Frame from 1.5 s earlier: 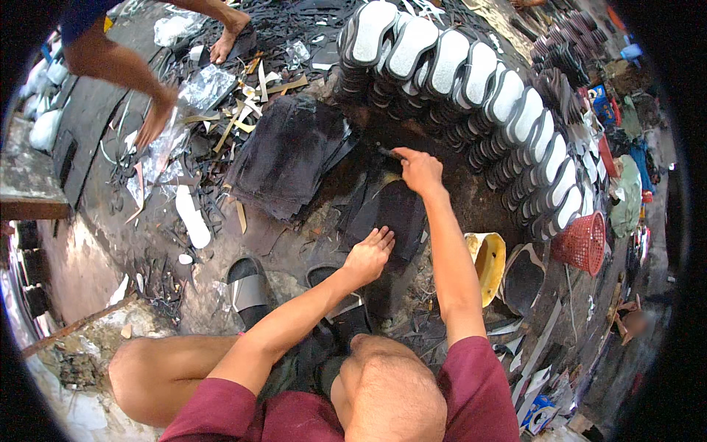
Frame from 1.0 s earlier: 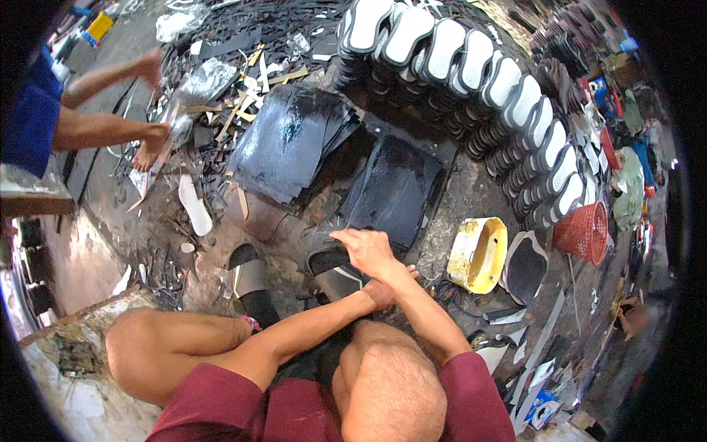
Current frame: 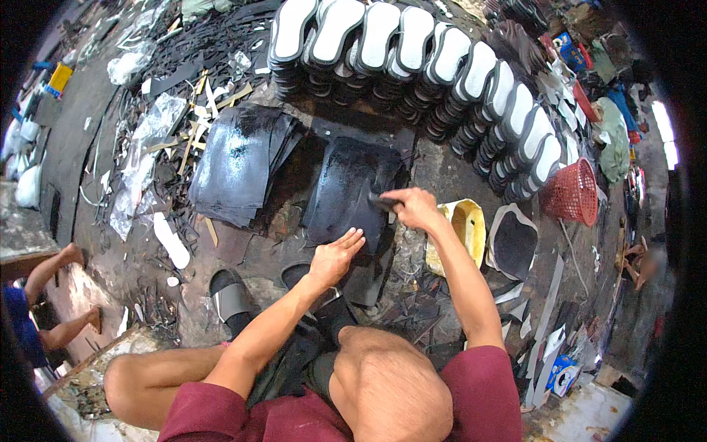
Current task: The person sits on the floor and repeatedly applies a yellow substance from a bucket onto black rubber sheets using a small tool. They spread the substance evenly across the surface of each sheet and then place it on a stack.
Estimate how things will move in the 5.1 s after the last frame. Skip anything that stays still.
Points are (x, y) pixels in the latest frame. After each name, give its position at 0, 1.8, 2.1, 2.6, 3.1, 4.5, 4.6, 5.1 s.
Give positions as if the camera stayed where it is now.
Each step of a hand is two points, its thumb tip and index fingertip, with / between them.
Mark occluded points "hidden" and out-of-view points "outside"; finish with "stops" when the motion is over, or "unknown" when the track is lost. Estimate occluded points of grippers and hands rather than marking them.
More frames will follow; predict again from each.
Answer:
small dark glue scraper: (382, 201) (334, 250) (465, 226) (359, 233) (348, 240) (465, 232) (469, 241) (513, 275)
black rubber sheet: (351, 193) (351, 193) (359, 182) (363, 169) (348, 111) (243, 165) stops
black rubber sheet: hidden hidden hidden (363, 201) (363, 201) (363, 201) (363, 201) (366, 187)
left hand: (347, 255)/(362, 238) (303, 249)/(303, 232) (361, 221)/(363, 191) (351, 191)/(367, 143) (326, 131)/(338, 100) (338, 248)/(350, 230) (337, 248)/(347, 231) (342, 181)/(341, 178)
right hand: (400, 208)/(385, 196) (353, 254)/(337, 243) (463, 239)/(468, 228) (371, 244)/(372, 228) (353, 239)/(357, 219) (467, 244)/(475, 233) (483, 248)/(492, 239) (520, 287)/(523, 274)

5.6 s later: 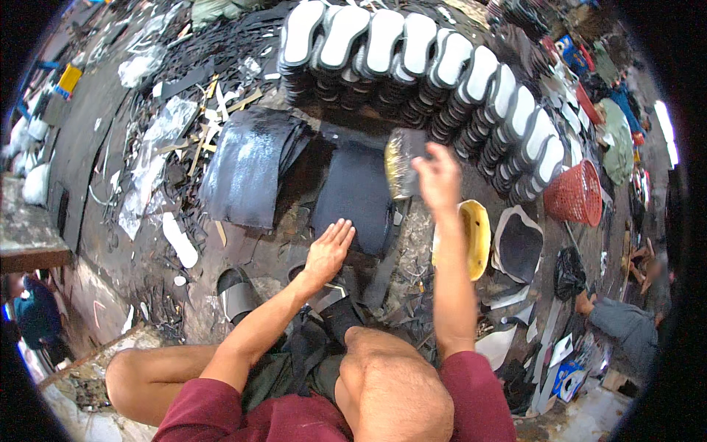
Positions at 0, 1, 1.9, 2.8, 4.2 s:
small dark glue scraper: (407, 164) (335, 191) (356, 163) (372, 157) (372, 161)
left hand: (339, 248)/(348, 228) (349, 256)/(358, 234) (356, 261)/(367, 244) (360, 254)/(371, 235) (347, 252)/(350, 232)
right hand: (415, 164)/(425, 148) (345, 192)/(336, 186) (375, 157)/(358, 155) (386, 162)/(376, 155) (386, 169)/(378, 155)

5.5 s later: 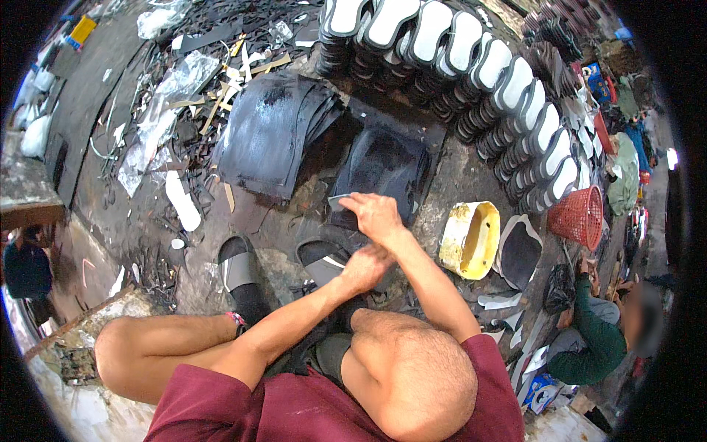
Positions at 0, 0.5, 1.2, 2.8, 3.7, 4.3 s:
small dark glue scraper: (339, 203) (426, 143) (399, 183) (463, 222) (471, 217) (475, 201)
black rubber sheet: (381, 177) (381, 177) (381, 177) (381, 177) (374, 170) (372, 64)
left hand: (382, 267)/(392, 253) (377, 237)/(390, 222) (364, 231)/(383, 219) (355, 221)/(370, 200) (379, 164)/(372, 158) (396, 36)/(387, 34)
right hand: (358, 209)/(345, 199) (431, 154)/(424, 143) (412, 189)/(406, 175) (459, 233)/(467, 218) (470, 222)/(478, 210) (477, 208)/(482, 200)

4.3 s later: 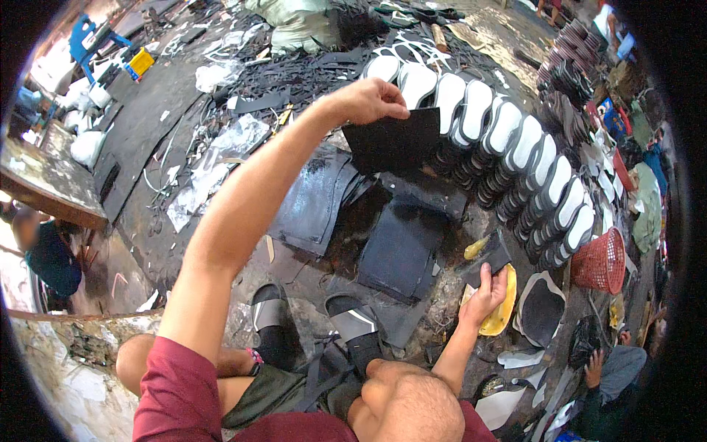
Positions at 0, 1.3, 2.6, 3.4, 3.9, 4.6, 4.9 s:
small dark glue scraper: (485, 259) (435, 204) (364, 263) (407, 220) (429, 227) (410, 210) (379, 257)
black rubber sheet: (392, 140) (307, 195) stops
left hand: (408, 116)/(402, 114) (382, 288)/(394, 269) (398, 320)/(408, 307) (396, 296)/(408, 283) (396, 282)/(410, 267) (388, 301)/(398, 280) (348, 270)/(355, 259)
right hand: (487, 265)/(492, 257) (443, 211)/(447, 195) (380, 269)/(370, 260) (415, 226)/(401, 226) (435, 235)/(431, 224) (419, 210)/(414, 198) (395, 264)/(383, 256)

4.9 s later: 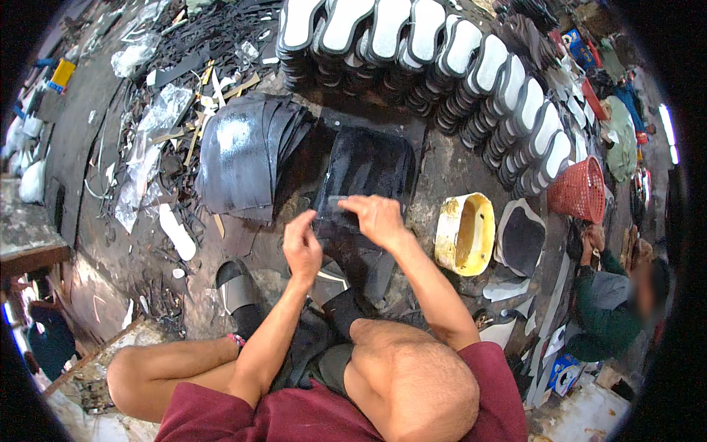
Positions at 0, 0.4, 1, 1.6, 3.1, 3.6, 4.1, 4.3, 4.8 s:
small dark glue scraper: (339, 206) (481, 191) (482, 205) (450, 175) (487, 237) (515, 257) (530, 232) (435, 158) (331, 163)
black rubber sheet: (367, 179) (367, 179) (363, 96) (251, 154) stops
left hand: (307, 226)/(312, 214) (357, 226)/(368, 200) (336, 97)/(330, 93) (300, 230)/(289, 220) (348, 237)/(360, 220) (345, 230)/(356, 217) (348, 232)/(360, 216) (345, 237)/(355, 221) (355, 244)/(364, 222)
right hand: (358, 210)/(344, 203) (482, 200)/(489, 191) (485, 216)/(499, 203) (461, 185)/(474, 174) (494, 236)/(500, 227) (520, 267)/(526, 259) (545, 229)/(552, 216) (445, 156)/(452, 142) (343, 161)/(332, 158)

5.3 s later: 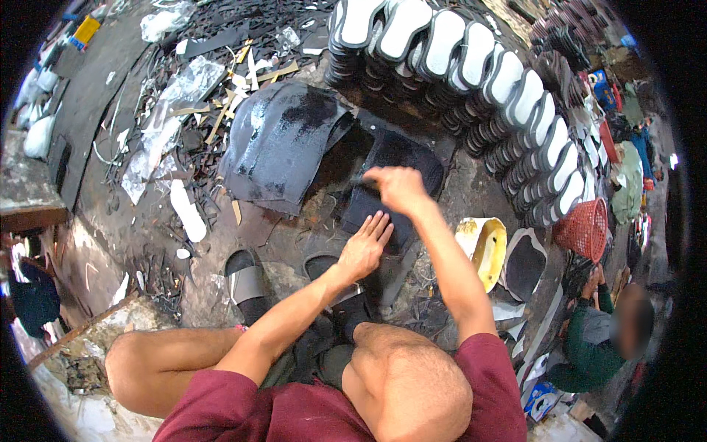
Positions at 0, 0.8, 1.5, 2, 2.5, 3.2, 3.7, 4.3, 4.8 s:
small dark glue scraper: (363, 181) (394, 161) (424, 152) (377, 235) (414, 246) (411, 167) (316, 236) (345, 219) (396, 166)
black rubber sheet: (392, 188) (392, 188) (392, 188) (393, 190) (289, 128) (275, 145) stops
left hand: (378, 247)/(389, 224) (375, 253)/(389, 240) (383, 239)/(391, 226) (355, 220)/(347, 211) (260, 161)/(235, 154) (366, 248)/(377, 232) (369, 244)/(377, 227) (391, 290)/(395, 281) (378, 252)/(390, 236)
right hand: (380, 182)/(370, 177) (408, 165)/(391, 166) (432, 157)/(428, 141) (393, 245)/(378, 234) (429, 265)/(424, 247) (418, 176)/(423, 160) (336, 226)/(321, 225) (363, 228)/(349, 220) (420, 166)/(402, 161)

